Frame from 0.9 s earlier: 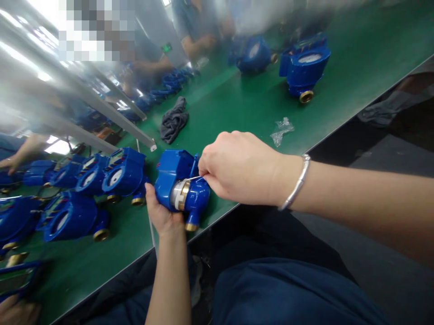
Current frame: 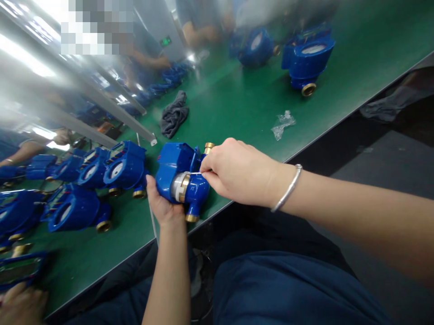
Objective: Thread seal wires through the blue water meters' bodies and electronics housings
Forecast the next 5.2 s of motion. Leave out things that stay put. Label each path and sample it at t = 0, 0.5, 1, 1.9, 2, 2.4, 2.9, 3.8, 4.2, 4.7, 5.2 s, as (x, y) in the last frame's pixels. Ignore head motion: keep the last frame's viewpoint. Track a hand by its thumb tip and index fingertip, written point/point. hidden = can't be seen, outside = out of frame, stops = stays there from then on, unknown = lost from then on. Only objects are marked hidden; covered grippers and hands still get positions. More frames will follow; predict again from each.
blue water meter with open electronics housing: (181, 179) (181, 179) (181, 179) (182, 177) (181, 178) (181, 177) (182, 178) (184, 178) (185, 177) (196, 175) (183, 184)
thin metal tool with orange handle: (198, 173) (201, 172) (205, 172) (203, 174) (201, 175) (193, 174) (194, 177) (201, 169) (207, 168) (218, 135) (162, 155)
left hand: (146, 174)/(162, 170) (147, 173)/(162, 166) (147, 172)/(162, 168) (147, 169)/(162, 166) (147, 170)/(162, 165) (147, 171)/(165, 165) (149, 172)/(166, 167) (150, 178)/(162, 177) (146, 182)/(164, 180) (163, 185)/(181, 177) (153, 191)/(174, 175)

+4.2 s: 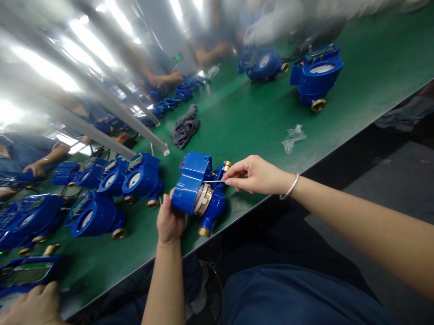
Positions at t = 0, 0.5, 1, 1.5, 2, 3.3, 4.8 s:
blue water meter with open electronics housing: (199, 189) (212, 188) (200, 197) (204, 190) (228, 190) (230, 196) (222, 202)
thin metal tool with orange handle: (221, 181) (235, 153) (181, 169) (202, 166) (222, 177) (206, 191) (231, 192)
left hand: (164, 193)/(179, 190) (181, 197)/(197, 190) (173, 204)/(191, 188) (209, 207)/(190, 187) (236, 217)/(207, 179) (241, 225)/(214, 184) (231, 230)/(202, 188)
right hand: (228, 183)/(224, 184) (249, 170)/(245, 175) (200, 178)/(199, 181) (214, 177)/(208, 174) (230, 200)/(240, 194) (225, 215)/(226, 220) (257, 190)/(250, 195)

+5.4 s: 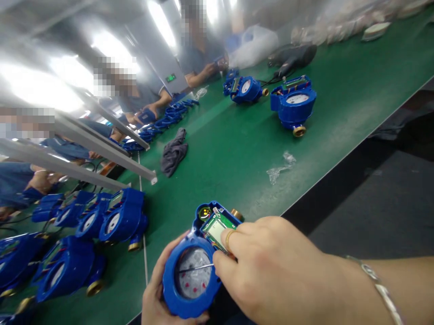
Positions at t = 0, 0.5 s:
thin metal tool with orange handle: (205, 266) (219, 259)
right hand: (233, 271)/(230, 277) (225, 271)/(239, 283)

